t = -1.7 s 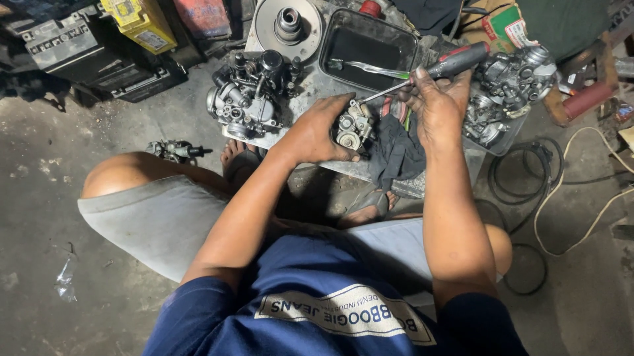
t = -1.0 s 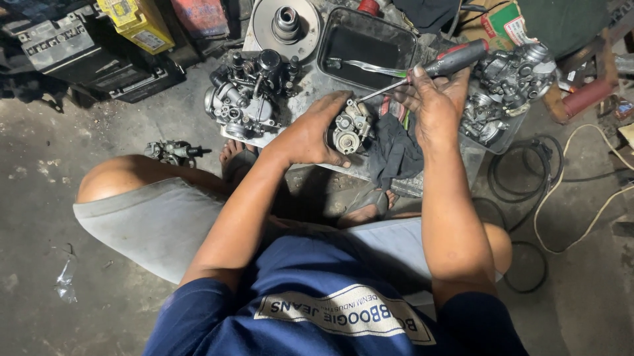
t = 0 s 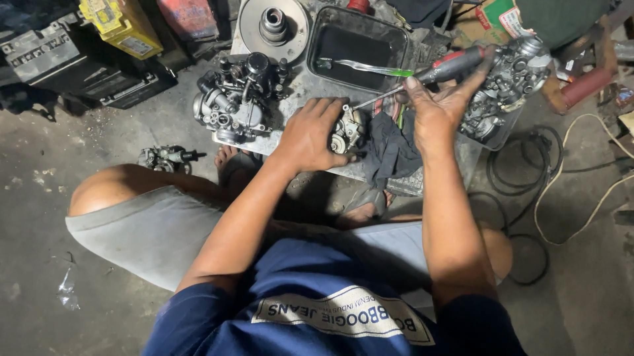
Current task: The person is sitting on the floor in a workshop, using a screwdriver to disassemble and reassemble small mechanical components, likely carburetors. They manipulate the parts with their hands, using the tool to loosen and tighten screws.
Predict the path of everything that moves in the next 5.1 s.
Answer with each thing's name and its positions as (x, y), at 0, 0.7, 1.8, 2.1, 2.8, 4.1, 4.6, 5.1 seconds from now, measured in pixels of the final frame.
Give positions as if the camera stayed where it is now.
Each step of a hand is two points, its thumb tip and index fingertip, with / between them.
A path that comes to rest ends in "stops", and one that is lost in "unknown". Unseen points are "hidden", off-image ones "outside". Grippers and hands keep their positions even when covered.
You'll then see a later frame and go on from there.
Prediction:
small metal carburetor with round cap: (347, 132) (345, 131) (348, 127) (346, 125) (348, 128) (349, 116) (335, 125) (334, 115)
red and black screwdriver: (423, 78) (422, 86) (416, 92) (411, 88) (414, 88) (413, 58) (371, 73) (425, 66)
left hand: (349, 160)/(341, 98) (348, 154)/(340, 101) (352, 146)/(343, 101) (351, 143)/(342, 98) (354, 147)/(345, 102) (357, 142)/(339, 90) (351, 148)/(331, 92) (338, 121)/(323, 89)
right hand: (408, 82)/(490, 53) (466, 56)/(470, 63) (452, 49)/(469, 55) (450, 57)/(463, 54) (483, 64)/(469, 53) (433, 58)/(466, 22) (342, 94)/(346, 69) (393, 81)/(408, 59)

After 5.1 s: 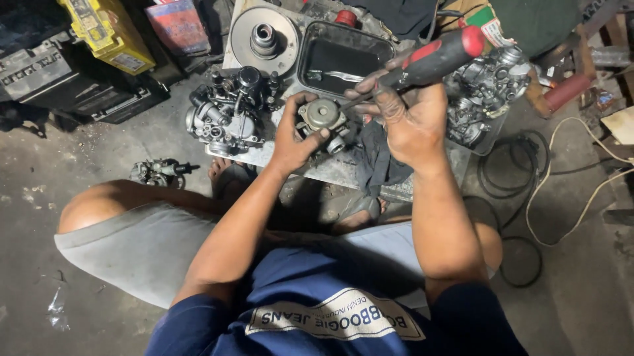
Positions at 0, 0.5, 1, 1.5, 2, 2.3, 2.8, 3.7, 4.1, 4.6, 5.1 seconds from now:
small metal carburetor with round cap: (324, 124) (332, 129) (333, 132) (333, 132) (335, 128) (335, 128) (337, 127) (332, 126) (331, 126) (336, 135) (335, 133)
red and black screwdriver: (408, 74) (419, 77) (417, 78) (414, 81) (417, 80) (418, 80) (431, 78) (411, 76) (399, 86) (408, 101) (404, 105)
left hand: (328, 129)/(313, 98) (313, 117)/(319, 95) (314, 119)/(321, 99) (314, 119)/(323, 99) (307, 106)/(335, 105) (308, 104)/(335, 106) (338, 129)/(324, 100) (342, 140)/(322, 102) (341, 141)/(320, 104) (351, 148)/(331, 109) (350, 147)/(328, 110)
right hand: (378, 89)/(392, 68) (390, 92)/(404, 70) (387, 95)/(398, 74) (386, 97)/(400, 76) (386, 95)/(400, 75) (388, 96)/(402, 72) (401, 90)/(415, 69) (388, 91)/(405, 70) (374, 103)/(382, 84) (411, 101)/(425, 70) (446, 93)/(442, 84)

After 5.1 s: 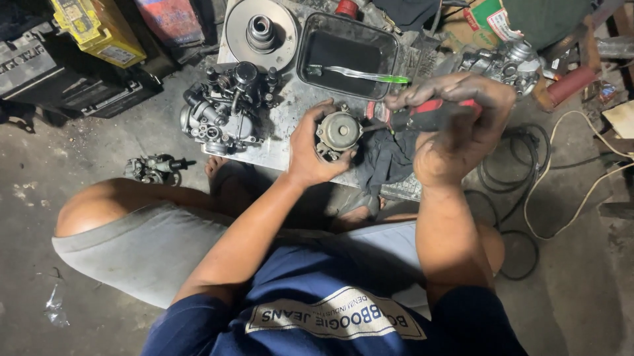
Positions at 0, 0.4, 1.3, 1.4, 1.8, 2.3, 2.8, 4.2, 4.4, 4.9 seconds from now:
right hand: (464, 109)/(458, 96) (462, 107)/(453, 97) (437, 127)/(452, 99) (446, 128)/(415, 127) (444, 128)/(443, 96) (461, 111)/(438, 93) (431, 123)/(455, 70) (421, 137)/(445, 73) (413, 123)/(452, 72) (413, 146)/(442, 77)

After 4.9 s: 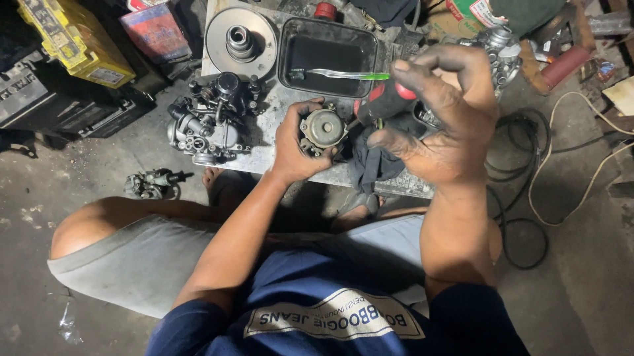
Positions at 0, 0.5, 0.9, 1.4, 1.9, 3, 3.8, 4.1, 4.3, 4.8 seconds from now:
red and black screwdriver: (376, 109) (381, 107) (384, 106) stops
left hand: (334, 147)/(317, 108) (333, 147)/(317, 106) (333, 146)/(317, 107) (336, 144)/(319, 105) (331, 135)/(318, 109) stops
right hand: (377, 140)/(399, 68) (392, 120)/(404, 64) (405, 114)/(412, 61) (402, 113)/(407, 64) (405, 108)/(420, 49) (384, 124)/(410, 59) (410, 111)/(422, 61) (383, 118)/(414, 60) (403, 112)/(415, 56) (391, 115)/(415, 57)

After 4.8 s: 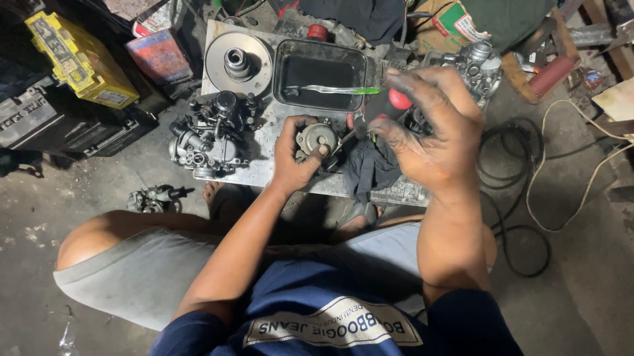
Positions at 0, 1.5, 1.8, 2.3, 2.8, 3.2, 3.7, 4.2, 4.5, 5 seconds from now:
right hand: (374, 126)/(393, 73) (380, 133)/(382, 87) (381, 129)/(389, 81) (382, 130)/(384, 81) (384, 129)/(391, 85) (381, 128)/(392, 78) (368, 132)/(388, 84) (375, 131)/(390, 78) (390, 127)/(390, 88) (397, 125)/(395, 76)

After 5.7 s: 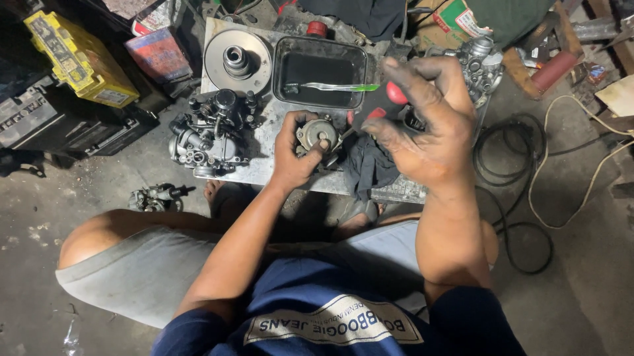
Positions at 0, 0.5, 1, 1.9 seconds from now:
red and black screwdriver: (369, 113) (368, 115) (372, 109) (397, 112)
right hand: (367, 123)/(392, 66) (368, 128)/(387, 72) (363, 122)/(410, 54) (372, 118)/(388, 92)

